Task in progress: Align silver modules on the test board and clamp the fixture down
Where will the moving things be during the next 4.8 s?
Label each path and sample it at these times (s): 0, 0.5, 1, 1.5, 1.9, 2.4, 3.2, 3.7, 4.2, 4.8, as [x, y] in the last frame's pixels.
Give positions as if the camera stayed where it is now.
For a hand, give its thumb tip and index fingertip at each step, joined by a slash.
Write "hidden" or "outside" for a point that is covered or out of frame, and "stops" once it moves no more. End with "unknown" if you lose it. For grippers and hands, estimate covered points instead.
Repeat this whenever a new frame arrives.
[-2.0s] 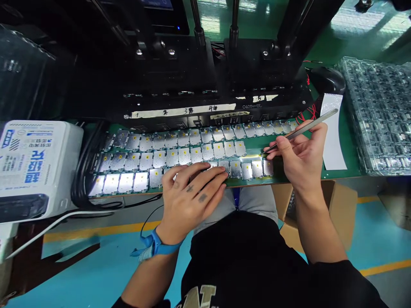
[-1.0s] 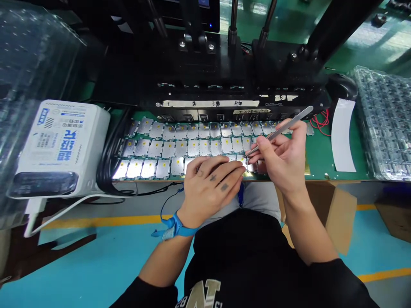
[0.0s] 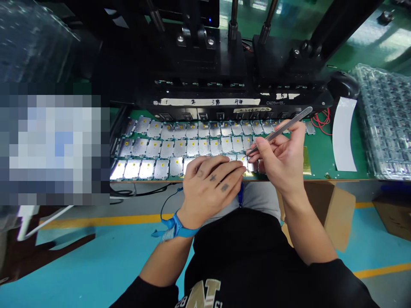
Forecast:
metal tweezers: [280, 131] [284, 132] [329, 130] [321, 131] [323, 129] [324, 132] [269, 132] [268, 131] [266, 131] [360, 158]
left hand: [239, 175]/[248, 169] [239, 174]/[248, 169] [239, 174]/[249, 169] [238, 174]/[246, 168] [238, 174]/[246, 168] [239, 173]/[246, 167] [230, 177]/[236, 173] stops
right hand: [255, 139]/[273, 131] [257, 138]/[276, 131] [299, 131]/[323, 130] [292, 135]/[313, 133] [292, 135]/[314, 133] [299, 132]/[322, 133] [245, 137]/[266, 129] [244, 138]/[264, 128] [243, 138]/[261, 129] [304, 149]/[331, 136]

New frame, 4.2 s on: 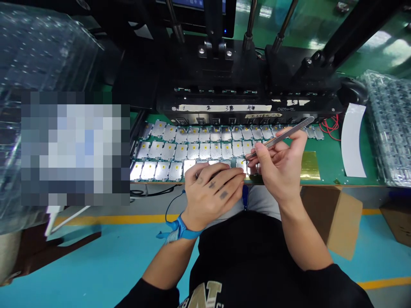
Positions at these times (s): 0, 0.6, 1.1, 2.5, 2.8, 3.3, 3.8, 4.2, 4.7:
metal tweezers: [280, 138] [378, 167] [321, 150] [334, 146] stops
left hand: [241, 179]/[246, 176] [240, 179]/[248, 176] [240, 179]/[247, 178] [259, 185]/[266, 178] [254, 191]/[265, 186] unknown
right hand: [255, 143]/[272, 134] [319, 156]/[345, 144] [319, 152]/[314, 144] [277, 182]/[272, 172] [286, 183]/[285, 171] unknown

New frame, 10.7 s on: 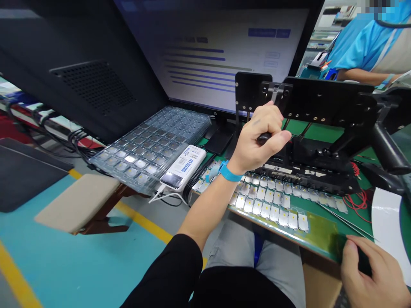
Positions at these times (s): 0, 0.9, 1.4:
left hand: [289, 133]/[273, 144] [287, 135]/[271, 144] [243, 89]/[244, 113]

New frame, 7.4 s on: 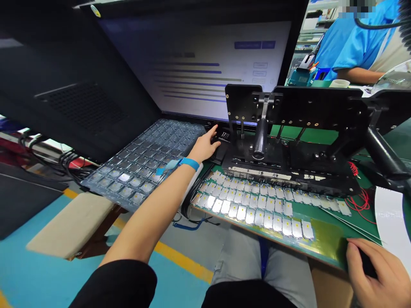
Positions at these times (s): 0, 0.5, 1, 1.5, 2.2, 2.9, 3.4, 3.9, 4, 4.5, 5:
black clamp lever: [261, 139] [261, 139] [261, 139] [258, 144] [257, 142] [274, 62] [272, 66] stops
silver module: hidden hidden hidden hidden hidden hidden hidden hidden [202, 138] [169, 140] [173, 144]
silver module: hidden hidden hidden hidden hidden hidden hidden hidden hidden [191, 156] [181, 146]
left hand: [220, 144]/[217, 126] [220, 140]/[224, 136] [280, 142]/[275, 155] [287, 134]/[268, 153] [287, 131]/[266, 153] [280, 89]/[280, 52] [240, 154]/[240, 151] [221, 150]/[230, 142] [194, 142]/[205, 135] [172, 142]/[171, 140] [173, 144]/[176, 144]

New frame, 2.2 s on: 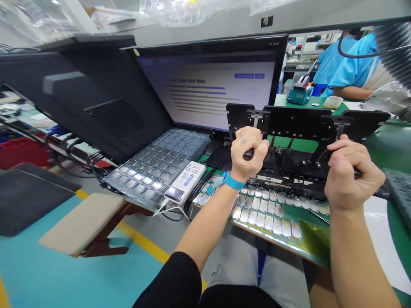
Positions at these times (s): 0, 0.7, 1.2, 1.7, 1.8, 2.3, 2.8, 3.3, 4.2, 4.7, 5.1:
black clamp lever: [250, 148] [263, 87] [261, 90] stops
silver module: hidden hidden hidden hidden [206, 145] [178, 147] [180, 149] hidden hidden hidden hidden
silver module: hidden hidden hidden hidden hidden [196, 159] [187, 151] hidden hidden hidden hidden
silver module: hidden hidden hidden hidden hidden hidden hidden hidden [162, 138] [163, 143] [165, 146]
silver module: hidden hidden hidden hidden hidden hidden hidden hidden [239, 169] [169, 145] [173, 147]
left hand: [268, 139]/[254, 156] [268, 107]/[267, 81] [238, 159]/[238, 156] [221, 155]/[229, 148] [199, 147]/[208, 142] [180, 148]/[179, 147] [180, 150]/[183, 149] [217, 158]/[222, 153] [165, 143]/[165, 138] [163, 145]/[163, 142] [163, 146]/[166, 145]
right hand: [333, 154]/[332, 171] [334, 153]/[330, 168] [275, 177]/[278, 174] [271, 164]/[275, 163] [271, 162]/[274, 162] [202, 161]/[198, 163] [187, 152]/[187, 154] [261, 171]/[254, 163] [245, 176]/[239, 174] [173, 144]/[169, 147] [172, 151]/[171, 149]

